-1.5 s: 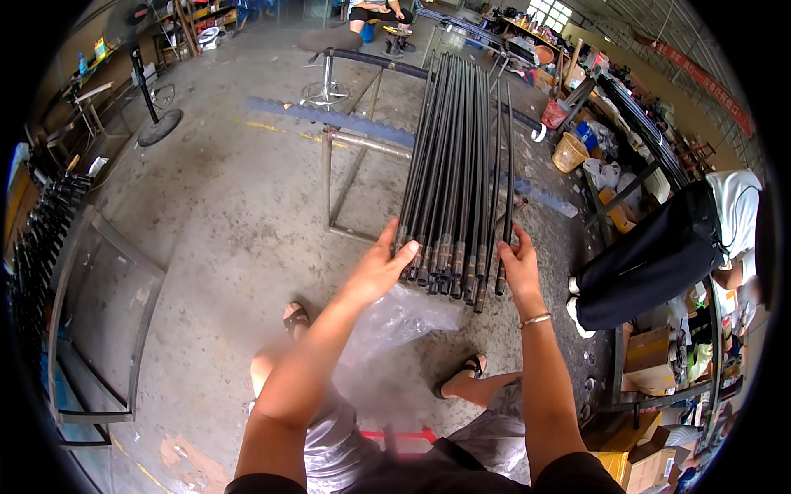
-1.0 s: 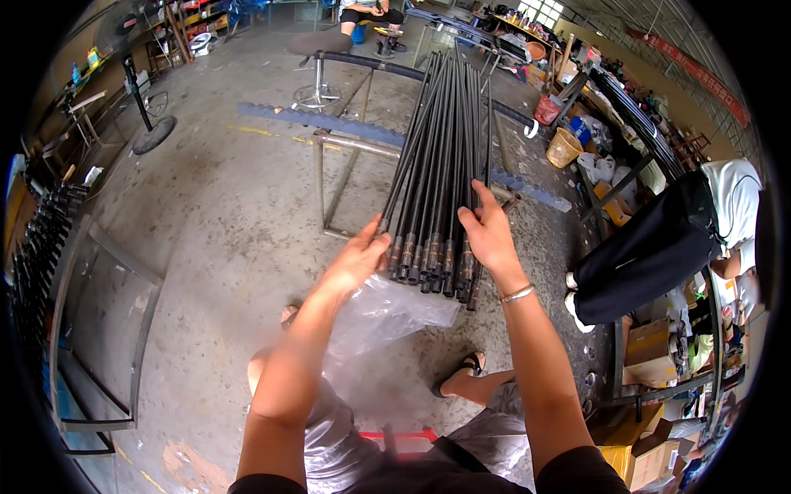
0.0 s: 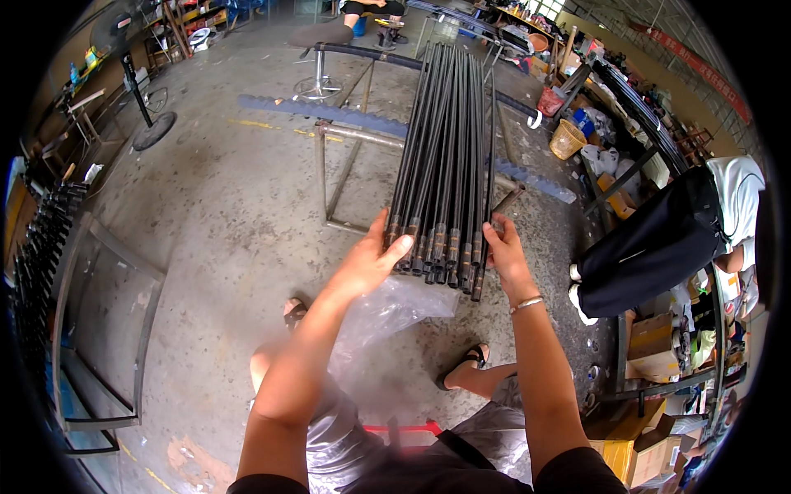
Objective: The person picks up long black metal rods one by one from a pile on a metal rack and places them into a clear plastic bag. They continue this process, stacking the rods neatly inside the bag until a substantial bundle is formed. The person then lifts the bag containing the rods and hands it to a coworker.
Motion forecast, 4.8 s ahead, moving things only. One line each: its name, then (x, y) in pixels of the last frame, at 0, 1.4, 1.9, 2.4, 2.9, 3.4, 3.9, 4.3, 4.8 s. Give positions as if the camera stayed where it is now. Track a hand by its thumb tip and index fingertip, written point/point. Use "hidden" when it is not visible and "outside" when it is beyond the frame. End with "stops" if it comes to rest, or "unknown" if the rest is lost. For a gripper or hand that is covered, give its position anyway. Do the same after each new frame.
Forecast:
single long black metal rod: (491, 167) hidden hidden (482, 165) (494, 162) (501, 140) hidden hidden hidden
left hand: (411, 238)/(384, 212) (423, 254)/(393, 217) (421, 266)/(389, 211) (423, 267)/(391, 211) (423, 268)/(391, 210) (423, 268)/(388, 209) (421, 268)/(391, 212) (422, 271)/(394, 212) (415, 283)/(389, 218)
right hand: (487, 224)/(493, 218) (460, 196)/(467, 181) (500, 253)/(482, 246) (475, 253)/(481, 244) (502, 254)/(503, 249) (508, 238)/(516, 217) (458, 232)/(477, 212) (501, 249)/(502, 235) (461, 303)/(447, 299)

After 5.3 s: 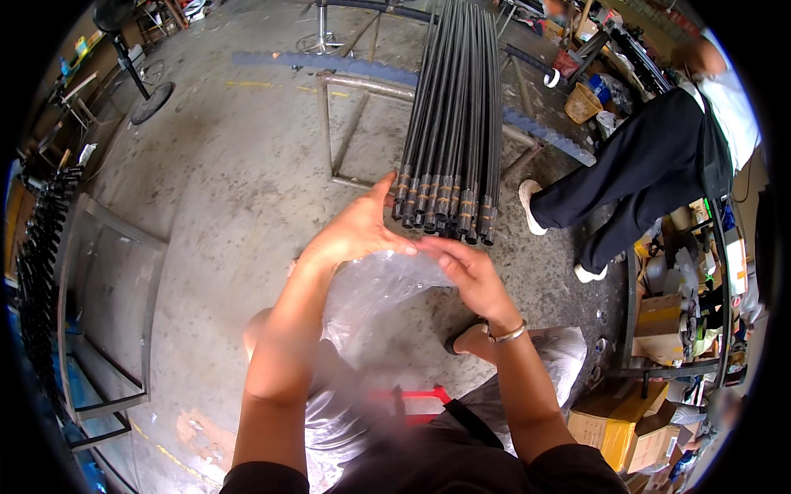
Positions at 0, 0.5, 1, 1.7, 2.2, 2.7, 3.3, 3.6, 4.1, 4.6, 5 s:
clear plastic bag: (379, 282) (377, 282) (370, 283) (363, 286) (365, 279) (368, 281) (387, 281) (374, 281) (373, 281) (394, 303) (428, 335)
left hand: (418, 254)/(397, 175) (410, 257)/(398, 173) (406, 255)/(398, 167) (393, 256)/(396, 179) (396, 255)/(395, 176) (396, 250)/(392, 171) (378, 242)/(371, 173) (369, 248)/(368, 171) (364, 256)/(358, 177) (359, 302)/(366, 270) (416, 336)/(433, 330)
right hand: (443, 257)/(429, 245) (425, 245)/(412, 227) (411, 244)/(399, 228) (417, 256)/(403, 238) (452, 257)/(430, 246) (453, 274)/(445, 264) (319, 404)/(302, 388) (293, 409)/(292, 403) (246, 318)/(243, 310) (389, 382)/(383, 360) (471, 339)/(468, 314)

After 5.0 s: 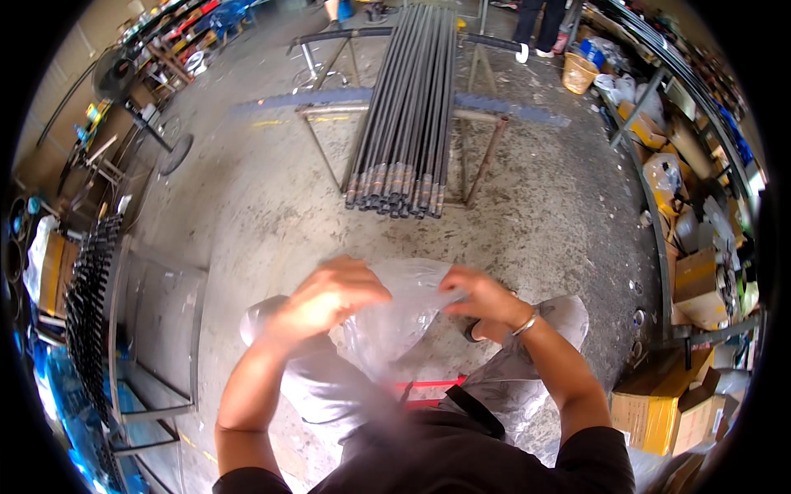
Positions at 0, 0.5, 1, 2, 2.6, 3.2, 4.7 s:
clear plastic bag: (395, 309) (394, 272) (391, 215) (397, 220) (402, 198) (395, 188) (395, 189)
left hand: (372, 305)/(384, 299) (326, 240)/(337, 233) (336, 133)/(344, 163) (328, 157)/(354, 174) (332, 167)/(322, 169) (344, 157)/(343, 164) (367, 166)/(352, 153)
right hand: (450, 313)/(444, 289) (459, 231)/(461, 233) (454, 159)/(449, 176) (460, 187)/(461, 189) (452, 127)/(458, 152) (454, 140)/(459, 146) (428, 155)/(431, 163)

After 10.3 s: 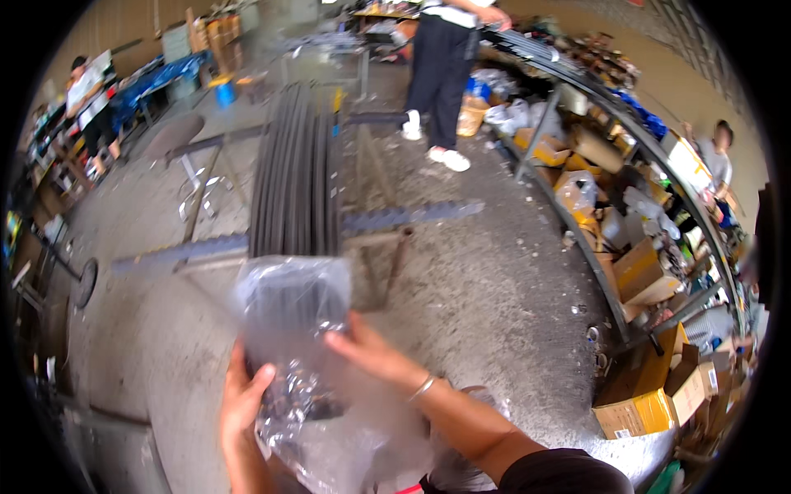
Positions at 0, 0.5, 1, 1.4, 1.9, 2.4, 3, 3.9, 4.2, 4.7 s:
bundle of long black metal rods: (295, 235) (298, 251) (304, 250) (299, 245) (299, 245) (299, 245) (299, 247) (324, 242) (339, 237) (310, 248)
clear plastic bag: (307, 368) (308, 342) (314, 340) (317, 331) (307, 325) (319, 311) (316, 305) (341, 290) (369, 296) (355, 306)
left hand: (277, 370)/(249, 331) (266, 345)/(239, 315) (271, 260)/(249, 249) (253, 232)/(240, 231) (244, 213)/(244, 215) (241, 206)/(237, 207) (265, 230)/(251, 235) (299, 228)/(315, 233) (297, 246)/(346, 236) (279, 263)/(332, 249)
right hand: (331, 331)/(336, 313) (361, 298)/(355, 303) (382, 276)/(380, 273) (382, 259)/(387, 248) (356, 229)/(358, 225) (356, 175)/(359, 174) (388, 227)/(389, 228) (326, 224)/(331, 214) (327, 242)/(341, 212) (304, 263)/(326, 210)

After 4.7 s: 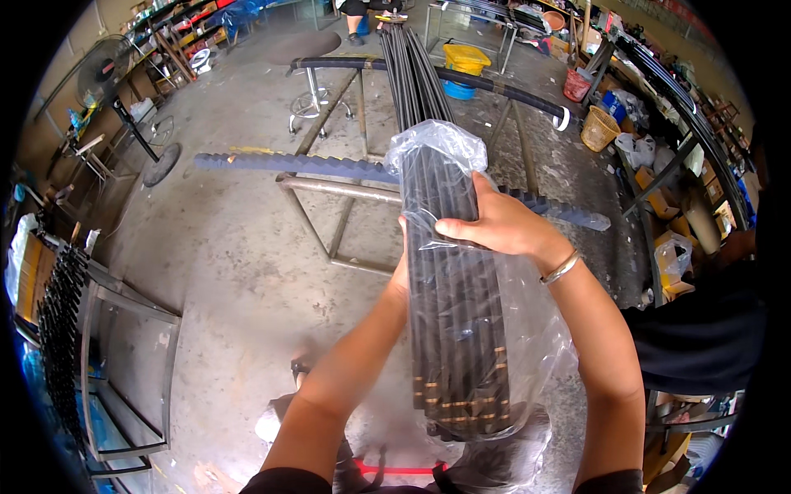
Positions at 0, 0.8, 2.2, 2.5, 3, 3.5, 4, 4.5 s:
bundle of long black metal rods: (441, 207) (435, 211) (442, 214) (432, 207) (450, 210) (448, 224) (436, 206) (436, 206)
clear plastic bag: (470, 287) (466, 300) (475, 296) (488, 284) (466, 279) (471, 285) (480, 280) (473, 282)
left hand: (403, 211)/(461, 216) (452, 165)/(447, 152) (411, 193)/(367, 157) (415, 298)/(405, 281) (457, 302)/(425, 276) (433, 305)/(404, 274) (379, 304)/(370, 277) (362, 308)/(359, 282)
right hand: (444, 226)/(473, 174) (527, 163)/(515, 152) (543, 168)/(533, 171) (576, 187)/(568, 184) (599, 312)/(590, 310) (593, 334)/(584, 331) (586, 362)/(578, 361) (546, 443)/(538, 448)

